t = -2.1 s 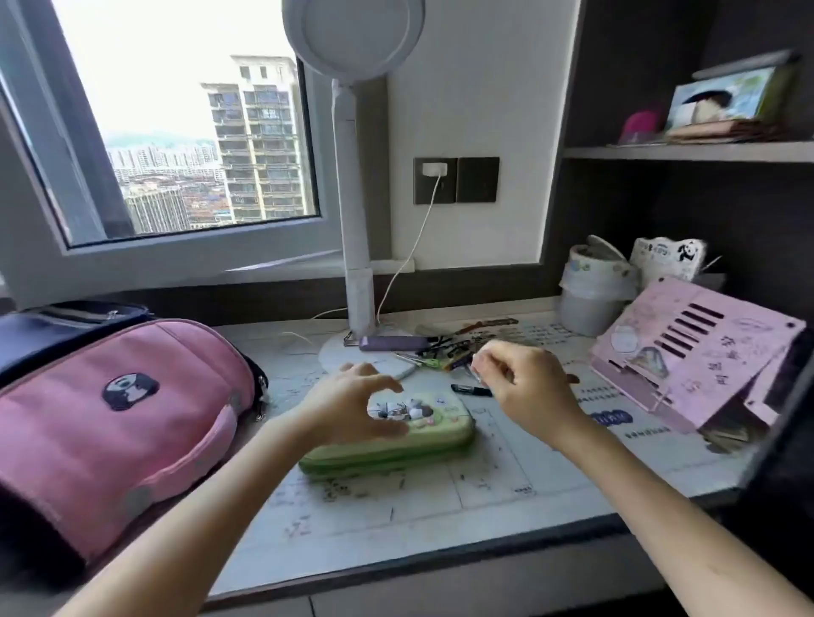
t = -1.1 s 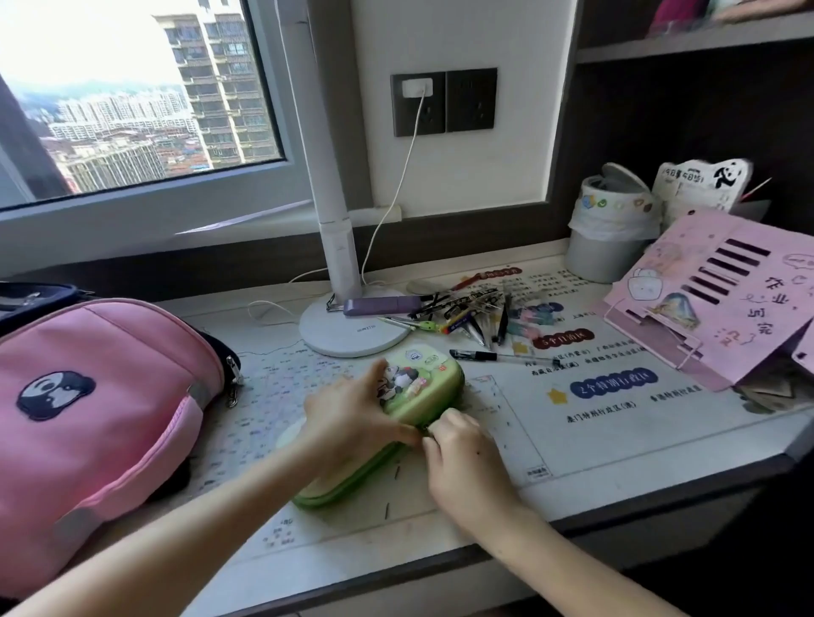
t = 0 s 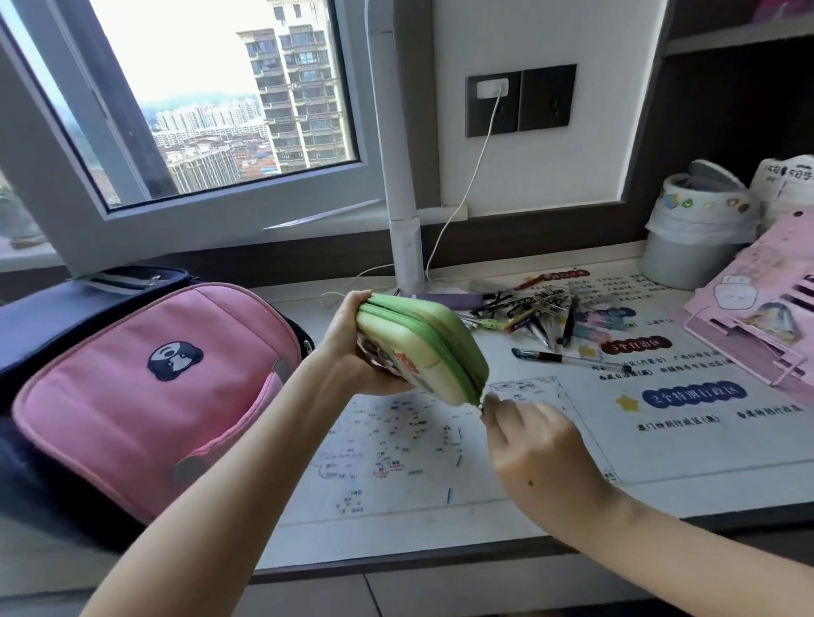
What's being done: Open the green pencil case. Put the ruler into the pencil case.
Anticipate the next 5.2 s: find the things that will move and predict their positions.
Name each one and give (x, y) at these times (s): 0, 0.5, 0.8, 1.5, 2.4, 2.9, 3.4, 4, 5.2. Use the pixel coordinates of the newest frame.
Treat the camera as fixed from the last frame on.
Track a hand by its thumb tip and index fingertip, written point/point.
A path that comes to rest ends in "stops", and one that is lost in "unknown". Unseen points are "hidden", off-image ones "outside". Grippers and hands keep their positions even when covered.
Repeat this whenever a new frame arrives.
green pencil case: (421, 347) (450, 395) (482, 428) (469, 402) (472, 402) (467, 405) (454, 408) (459, 414) (463, 414)
clear stencil ruler: hidden hidden hidden hidden (577, 309) (535, 397) (448, 438) (461, 442) (461, 442)
left hand: (392, 291)/(415, 335) (510, 411)/(511, 308) (547, 464)/(553, 361) (424, 345)/(419, 349) (452, 459)/(463, 431) (424, 432)/(433, 425) (424, 350)/(429, 354) stops
right hand: (515, 400)/(505, 408) (561, 374)/(562, 350) (552, 423)/(550, 359) (562, 350)/(556, 341) (599, 342)/(594, 347) (613, 419)/(593, 406) (498, 431)/(489, 430) (591, 312)/(604, 317) (600, 280)/(606, 288)

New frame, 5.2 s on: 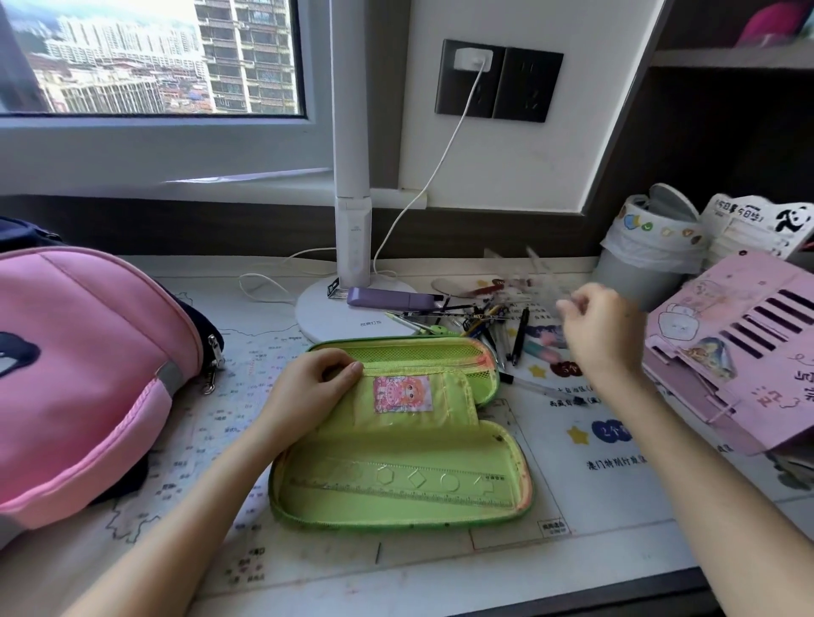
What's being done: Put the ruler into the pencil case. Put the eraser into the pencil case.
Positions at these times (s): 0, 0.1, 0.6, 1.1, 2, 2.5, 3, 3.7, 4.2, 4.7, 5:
clear plastic set square and stencil bunch: (534, 282) (533, 267) (415, 500) (392, 502) (392, 502) (392, 502) (392, 502) (392, 502) (392, 502) hidden hidden
clear plastic triangle: hidden hidden hidden hidden (495, 258) hidden hidden (401, 469) (382, 475) hidden hidden
clear plastic protractor: (450, 286) (450, 286) (450, 286) (450, 286) (450, 286) (449, 279) (460, 269) (436, 471) (411, 486) hidden hidden
left hand: (363, 362)/(366, 368) (362, 362)/(365, 367) (363, 361)/(366, 371) (363, 362)/(367, 373) (429, 285)/(431, 290) (426, 302)/(428, 299) (424, 309)/(426, 301) (387, 415)/(400, 378) (385, 403)/(396, 367) (371, 464)/(388, 464) (365, 441)/(366, 426)
right hand: (565, 299)/(570, 308) (583, 305)/(585, 308) (462, 462)/(467, 469) (429, 405)/(435, 421) (500, 261)/(499, 270) (445, 292)/(449, 277) (483, 275)/(467, 272) (453, 461)/(447, 459) (427, 505)/(402, 482) (499, 330)/(491, 337) (407, 485)/(406, 462)

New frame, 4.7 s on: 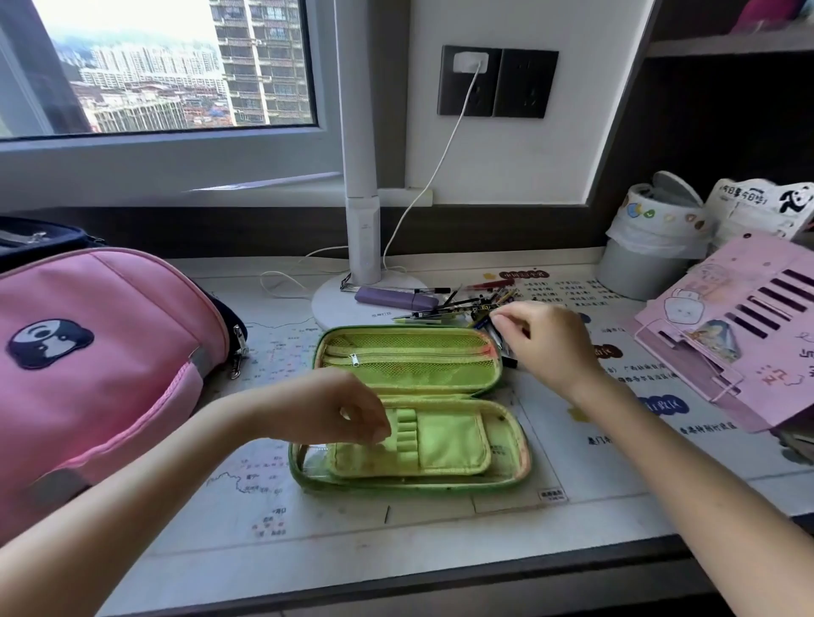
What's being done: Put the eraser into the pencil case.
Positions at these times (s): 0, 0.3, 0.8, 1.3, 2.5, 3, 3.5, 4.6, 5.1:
translucent white lead tube: hidden hidden hidden hidden (380, 302) (393, 379) stops
green and silver drawing compass: (420, 321) (420, 321) (420, 321) (420, 321) (420, 321) (420, 321) (439, 316) hidden hidden
left hand: (379, 435)/(395, 435) (374, 415)/(375, 402) (314, 342)/(314, 332) (315, 365)/(338, 352) (351, 362)/(341, 354) (351, 358)/(340, 353) (352, 358)/(341, 353) (351, 354)/(344, 354) (367, 357)/(360, 363)
right hand: (497, 312)/(491, 320) (412, 452)/(411, 433) (352, 356)/(370, 353) (381, 353)/(376, 357) (387, 314)/(379, 315) (456, 284)/(431, 282) (465, 298)/(458, 300) (397, 355)/(387, 347) (444, 373)/(413, 368)

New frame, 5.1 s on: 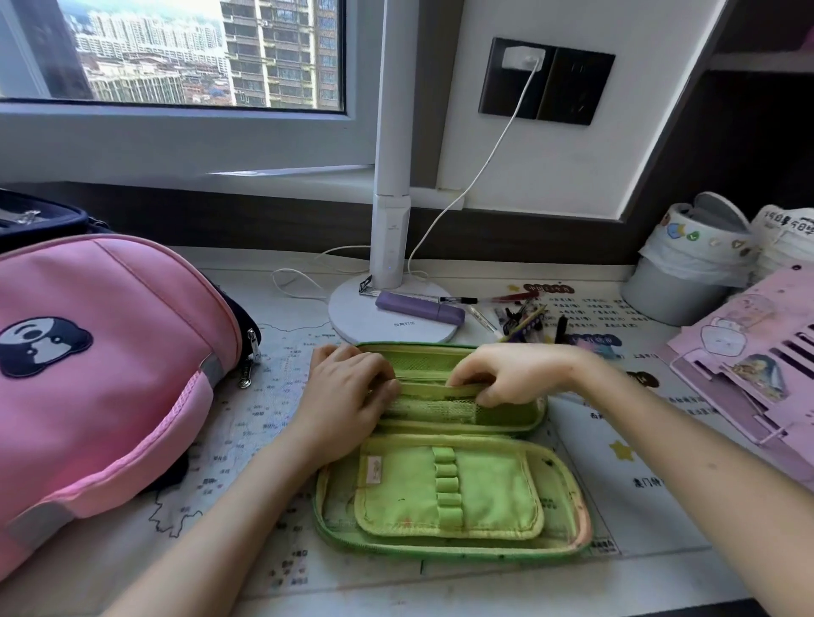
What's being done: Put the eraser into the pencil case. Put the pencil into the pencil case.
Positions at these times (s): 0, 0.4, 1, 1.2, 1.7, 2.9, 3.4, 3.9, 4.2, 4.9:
clear pen with black grip: (452, 299) (452, 299) (515, 284) (447, 405) (376, 449) (431, 454) stops
blue dotted pencil: hidden hidden hidden hidden (517, 342) (517, 342) (505, 315) (427, 386) (359, 449) (435, 465)
left hand: (401, 377)/(388, 381) (389, 370)/(386, 371) (385, 367)/(383, 362) (421, 358)/(422, 380) (328, 432)/(339, 439) (419, 346)/(426, 349) (431, 335)/(428, 345) (444, 423)/(445, 423) (300, 445)/(323, 452) (412, 478)/(411, 465)
right hand: (479, 397)/(442, 388) (481, 300)/(470, 287) (506, 279)/(502, 268) (441, 411)/(439, 394) (504, 422)/(498, 418) (529, 325)/(507, 310) (523, 317)/(516, 311) (433, 439)/(443, 431) (511, 412)/(507, 412) (501, 435)/(498, 440)

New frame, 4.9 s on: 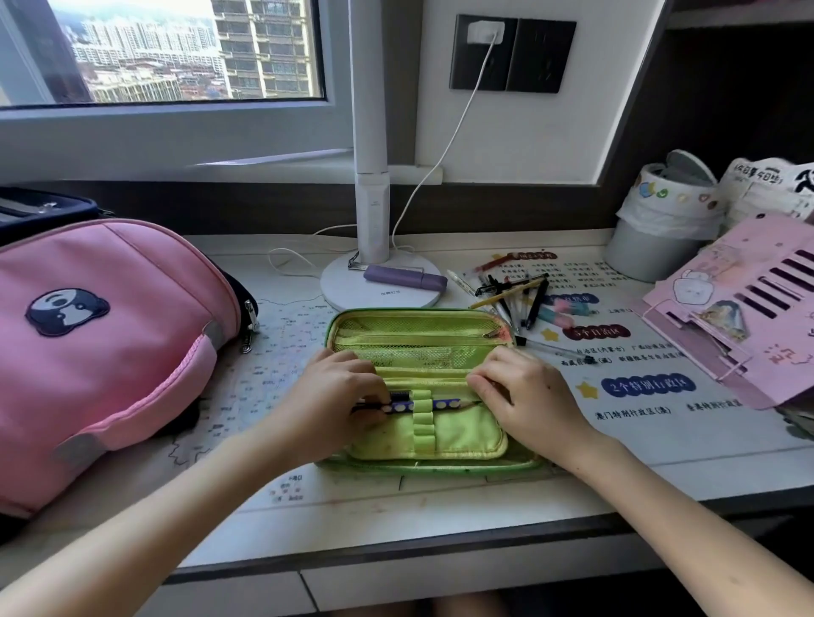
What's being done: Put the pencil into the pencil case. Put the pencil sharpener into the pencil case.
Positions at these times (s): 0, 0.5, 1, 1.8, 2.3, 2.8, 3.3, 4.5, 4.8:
green pencil case: (426, 394) (424, 393) (424, 393) (427, 394) (427, 395) (428, 398) (432, 405) (429, 394) (430, 414)
yellow pencil: (506, 293) (496, 297) (422, 313) (370, 421) (406, 440) stops
long purple plastic case: (406, 279) (406, 279) (406, 279) (406, 279) (406, 279) (404, 274) (433, 299) (394, 307) (371, 337)
left hand: (392, 416)/(391, 405) (396, 304)/(400, 305) (422, 305)/(426, 319) (334, 418)/(338, 414) (383, 324)/(377, 330) (392, 318)/(385, 321) (371, 322)/(376, 323) (373, 321)/(375, 321) (373, 333)/(374, 340)
right hand: (471, 377)/(470, 383) (500, 289)/(499, 287) (440, 323)/(438, 331) (476, 383)/(483, 385) (444, 294)/(445, 294) (414, 281)/(423, 274) (452, 317)/(448, 301) (405, 333)/(418, 295) (419, 304)/(438, 324)

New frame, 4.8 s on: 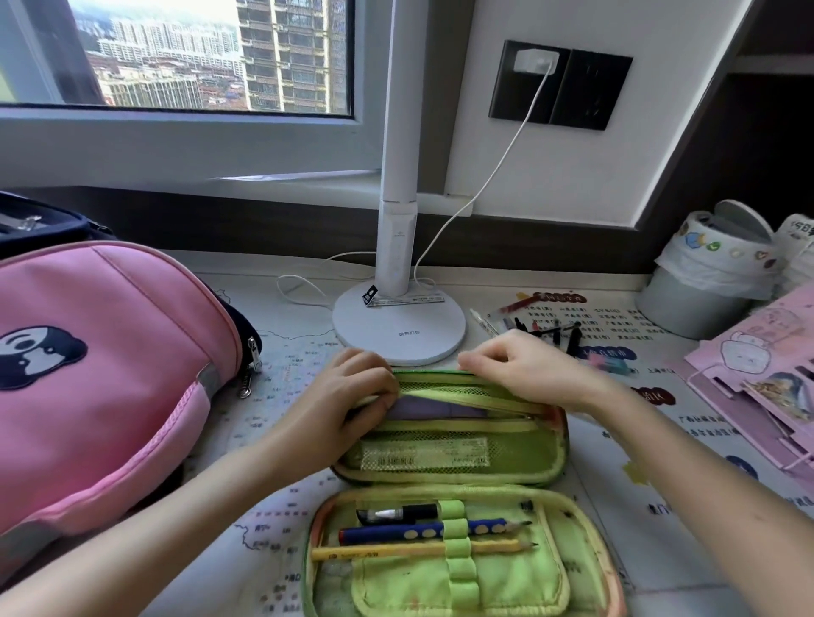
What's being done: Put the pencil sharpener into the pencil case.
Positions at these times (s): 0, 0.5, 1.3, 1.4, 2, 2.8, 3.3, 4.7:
green pencil case: (458, 500) (464, 521) (464, 520) (467, 518) stops
clear lead refill box with black tab: (404, 298) (404, 298) (404, 298) (404, 298) (404, 298) (404, 298) (404, 298) (470, 388)
left hand: (396, 395)/(395, 401) (376, 427)/(378, 433) (391, 397)/(396, 397) (400, 418)/(395, 416) (403, 420)/(375, 412) (427, 429)/(412, 417) (410, 391)/(402, 394) (397, 437)/(419, 425)
right hand: (449, 361)/(465, 381) (402, 386)/(410, 385) (421, 439)/(430, 440) (433, 416)/(423, 421) (461, 424)/(469, 422) (475, 422)/(474, 426) (440, 333)/(433, 317) (497, 391)/(498, 390)

